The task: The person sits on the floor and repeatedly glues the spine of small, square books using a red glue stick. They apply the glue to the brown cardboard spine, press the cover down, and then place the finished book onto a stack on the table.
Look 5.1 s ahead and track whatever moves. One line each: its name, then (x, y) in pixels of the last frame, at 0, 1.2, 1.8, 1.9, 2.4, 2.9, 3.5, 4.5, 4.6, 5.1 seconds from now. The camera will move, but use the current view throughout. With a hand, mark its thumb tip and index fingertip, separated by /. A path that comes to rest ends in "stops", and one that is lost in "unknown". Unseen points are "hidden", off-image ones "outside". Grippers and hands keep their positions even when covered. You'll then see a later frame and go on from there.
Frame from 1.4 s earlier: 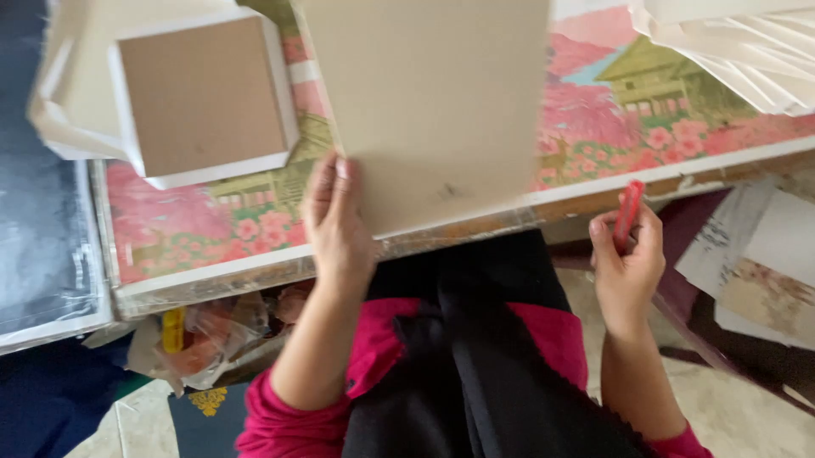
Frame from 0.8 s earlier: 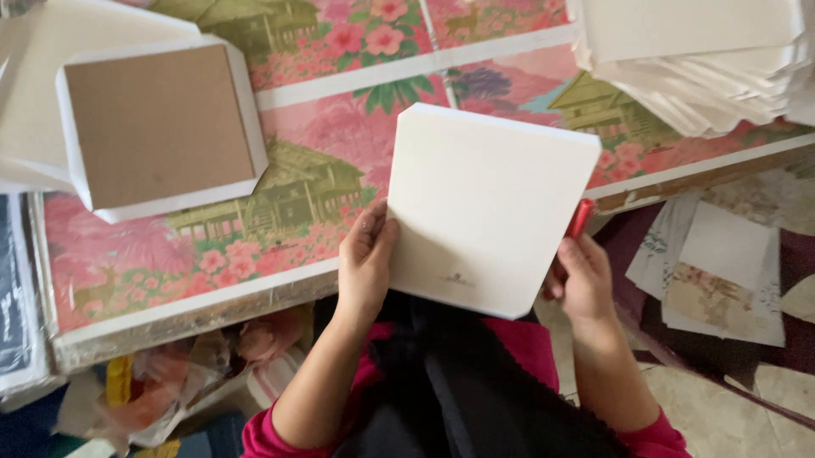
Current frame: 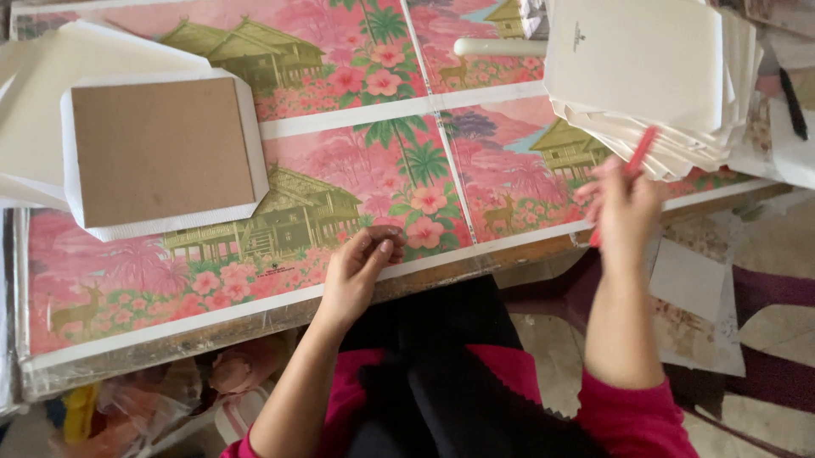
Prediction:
red pen-shaped tool: (625, 182) (586, 242) (610, 273) (592, 280) (575, 273) (579, 263) (525, 247) (565, 272) (566, 286) (598, 275)
square board covered in cream paper: (163, 153) (366, 257) (481, 198) (489, 225) (470, 258) (458, 214) (453, 193) (358, 166) (319, 155) (505, 243)
left hand: (388, 244)/(398, 237) (337, 312)/(351, 294) (435, 269)/(456, 254) (490, 326)/(458, 293) (526, 279)/(547, 261) (508, 258)/(525, 223) (464, 261)/(473, 221) (328, 168)/(318, 184) (348, 156)/(327, 122) (542, 284)/(570, 264)
right hand: (611, 159)/(589, 175) (571, 230)/(564, 214) (601, 283)/(603, 263) (578, 295)/(578, 275) (535, 272)/(589, 256) (578, 271)/(590, 236) (536, 268)/(523, 267) (559, 285)/(569, 264) (562, 303)/(554, 292) (548, 275)/(589, 255)

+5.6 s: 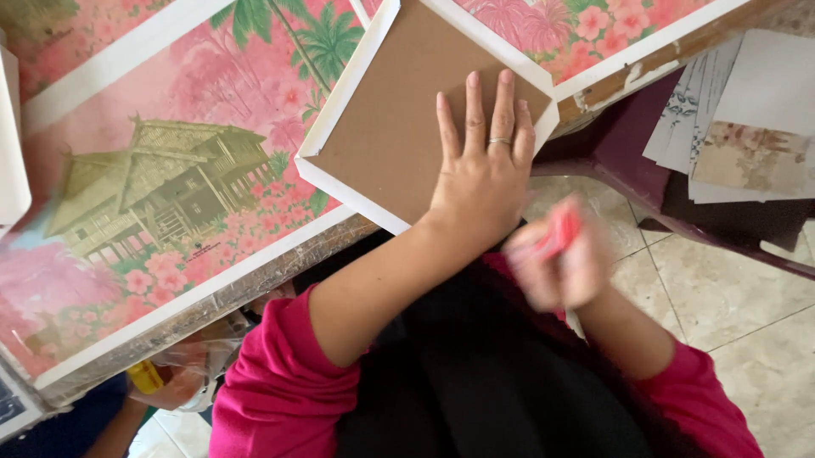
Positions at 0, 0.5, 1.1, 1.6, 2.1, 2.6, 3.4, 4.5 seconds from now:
red pen-shaped tool: (558, 237) (530, 111) (433, 200) (509, 117) (572, 94) (564, 150) (510, 170) (578, 69)
square board covered in cream paper: (424, 117) (390, 88) (369, 77) (365, 78) (373, 81) (215, 84) (429, 108) hidden
square board covered in cream paper: (9, 153) (9, 153) (9, 153) (9, 153) (9, 153) (9, 153) (9, 153) outside
left hand: (520, 154)/(522, 103) (463, 143)/(495, 95) (374, 178)/(375, 149) (371, 183)/(374, 151) (460, 154)/(428, 123) (183, 201)/(172, 188) (425, 221)/(436, 209) (45, 156)/outside
right hand: (558, 217)/(556, 242) (535, 139)/(541, 98) (458, 226)/(436, 186) (517, 149)/(513, 110) (575, 126)/(580, 86) (547, 162)/(544, 143) (488, 182)/(477, 186) (531, 85)/(527, 94)

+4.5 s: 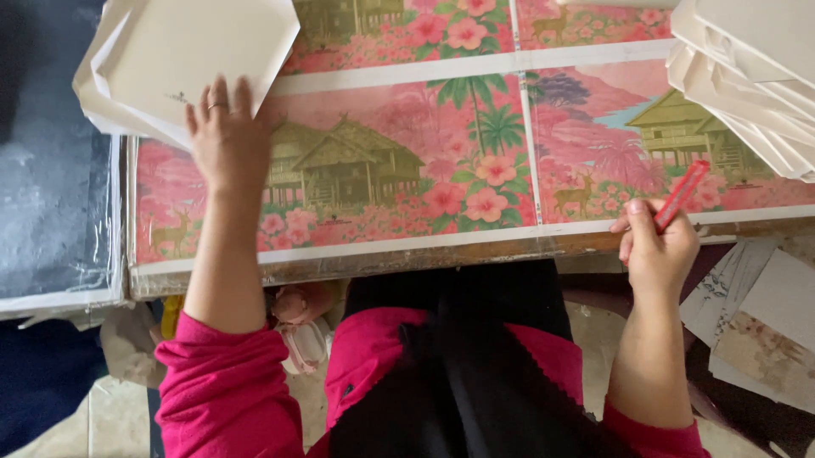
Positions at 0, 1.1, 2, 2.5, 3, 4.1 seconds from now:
red pen-shaped tool: (675, 204) (592, 284) (669, 300) (649, 221) (572, 239) hidden
square board covered in cream paper: (197, 53) (585, 188) (555, 175) (552, 164) (557, 158) (567, 225)
left hand: (275, 108)/(241, 77) (575, 200)/(608, 155) (603, 255)/(625, 200) (581, 222)/(612, 202) (523, 253)/(568, 179) (627, 289)/(665, 280)
right hand: (637, 202)/(629, 208) (570, 292)/(559, 270) (647, 305)/(677, 270) (644, 243)/(662, 215) (575, 268)/(578, 230) (584, 290)/(599, 278)

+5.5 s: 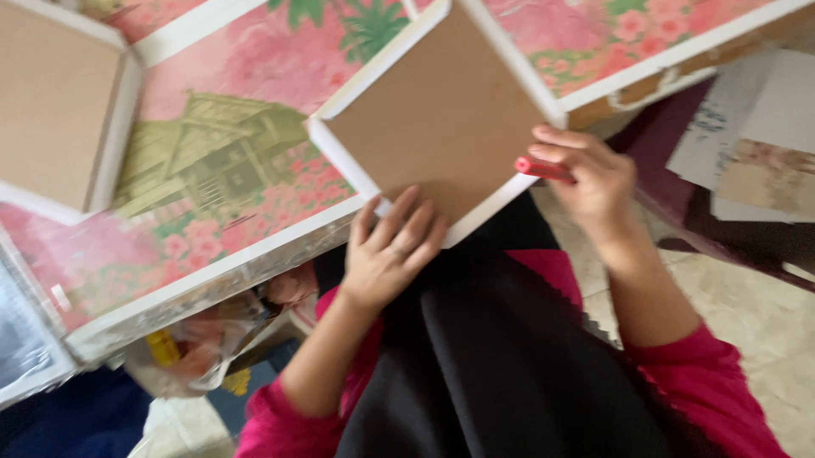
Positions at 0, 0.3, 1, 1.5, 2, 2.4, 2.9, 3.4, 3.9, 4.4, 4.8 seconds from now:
red pen-shaped tool: (545, 169) (584, 136) (635, 92) (569, 115) (504, 131) (587, 105) (622, 131) (531, 211) (627, 182) (668, 3) (598, 47)
square board covered in cream paper: (437, 121) (443, 109) (437, 78) (428, 80) (427, 64) (431, 62) (358, 54) (358, 45) (522, 47) hidden hidden
square board covered in cream paper: (45, 108) (45, 108) (45, 108) (45, 108) (45, 108) (45, 108) (45, 108) (45, 108) (45, 108) (45, 108) (102, 111)
left hand: (440, 230)/(450, 224) (444, 224)/(441, 213) (501, 159)/(540, 78) (425, 179)/(410, 131) (403, 161)/(405, 134) (490, 151)/(480, 112) (258, 148)/(256, 121) (349, 158)/(321, 134) (428, 227)/(442, 212) (228, 181)/(218, 162) (206, 200)/(198, 175)
right hand: (532, 157)/(526, 155) (542, 143)/(548, 146) (628, 137)/(655, 97) (580, 148)/(585, 111) (515, 174)/(513, 120) (592, 140)/(599, 102) (600, 149)/(599, 143) (496, 214)/(488, 198) (557, 167)/(562, 177) (614, 28)/(590, 63) (563, 75)/(563, 85)

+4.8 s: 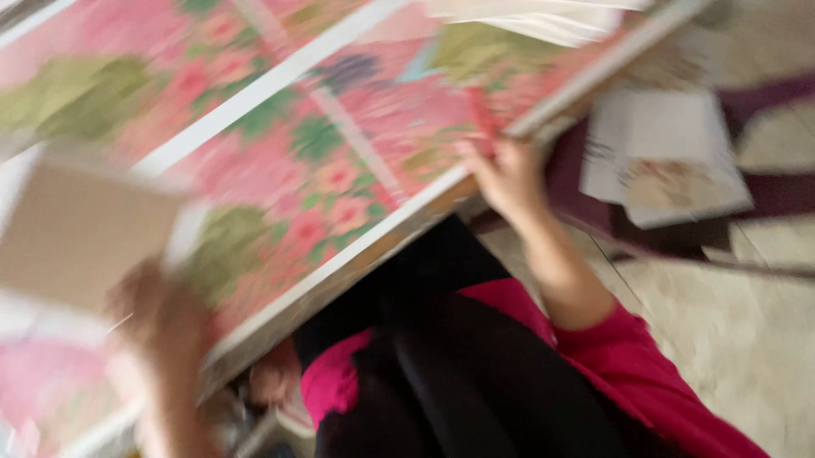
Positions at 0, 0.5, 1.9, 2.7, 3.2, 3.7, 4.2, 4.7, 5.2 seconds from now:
red pen-shaped tool: (483, 122) (503, 121) (476, 185) (430, 196) (383, 223) (386, 283) (458, 249) (491, 216) (475, 224)
square board covered in cream paper: (92, 242) (225, 237) (357, 181) (338, 147) (328, 134) (350, 138) (345, 169) (376, 200) (363, 180)
left hand: (185, 301)/(176, 280) (216, 327)/(219, 318) (425, 231)/(404, 199) (390, 182)/(399, 149) (358, 212)/(336, 178) (311, 158)/(292, 132) (421, 187)/(430, 152) (450, 203)/(464, 168) (441, 221)/(452, 160)
right hand: (464, 145)/(467, 152) (471, 137)/(471, 146) (442, 195)/(447, 184) (458, 211)/(445, 176) (406, 235)/(392, 206) (399, 285)/(383, 267) (458, 249)/(449, 247) (450, 232)/(475, 193) (480, 243)/(473, 216)

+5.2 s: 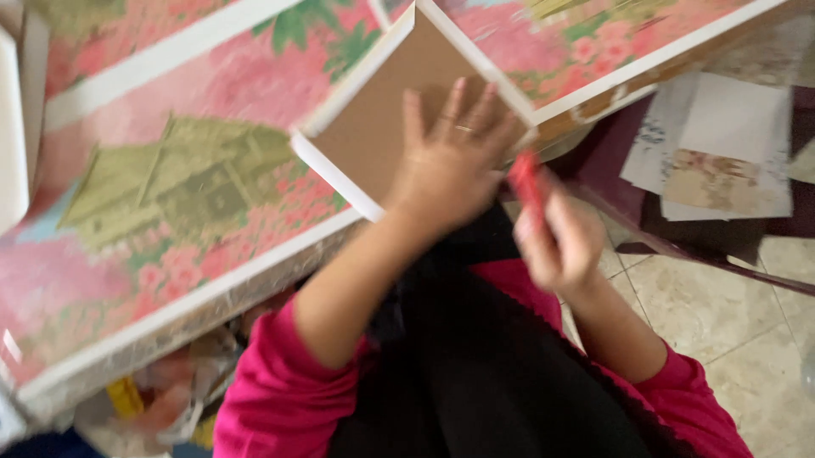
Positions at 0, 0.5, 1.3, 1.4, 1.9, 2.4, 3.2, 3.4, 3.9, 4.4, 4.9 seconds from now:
red pen-shaped tool: (530, 193) (511, 139) (433, 180) (488, 119) (469, 132) (531, 111) (560, 139) (511, 199) (543, 190) (612, 49) (560, 92)
square board covered in cream paper: (414, 121) (387, 84) (379, 87) (374, 84) (364, 85) (374, 103) (363, 113) (354, 116) (414, 149) hidden hidden
left hand: (482, 183)/(509, 116) (457, 144)/(481, 98) (389, 180)/(394, 149) (392, 182)/(392, 148) (385, 180)/(389, 146) (462, 199)/(450, 151) (280, 190)/(278, 177) (347, 188)/(325, 166) (431, 222)/(435, 210) (379, 229)/(383, 219) (35, 195)/outside
right hand: (531, 215)/(529, 183) (515, 174)/(517, 141) (456, 206)/(446, 174) (494, 168)/(489, 136) (480, 179)/(476, 142) (534, 143)/(536, 111) (531, 159)/(515, 151) (488, 195)/(475, 192) (497, 186)/(497, 179) (572, 30)/(560, 40) (523, 92)/(516, 85)

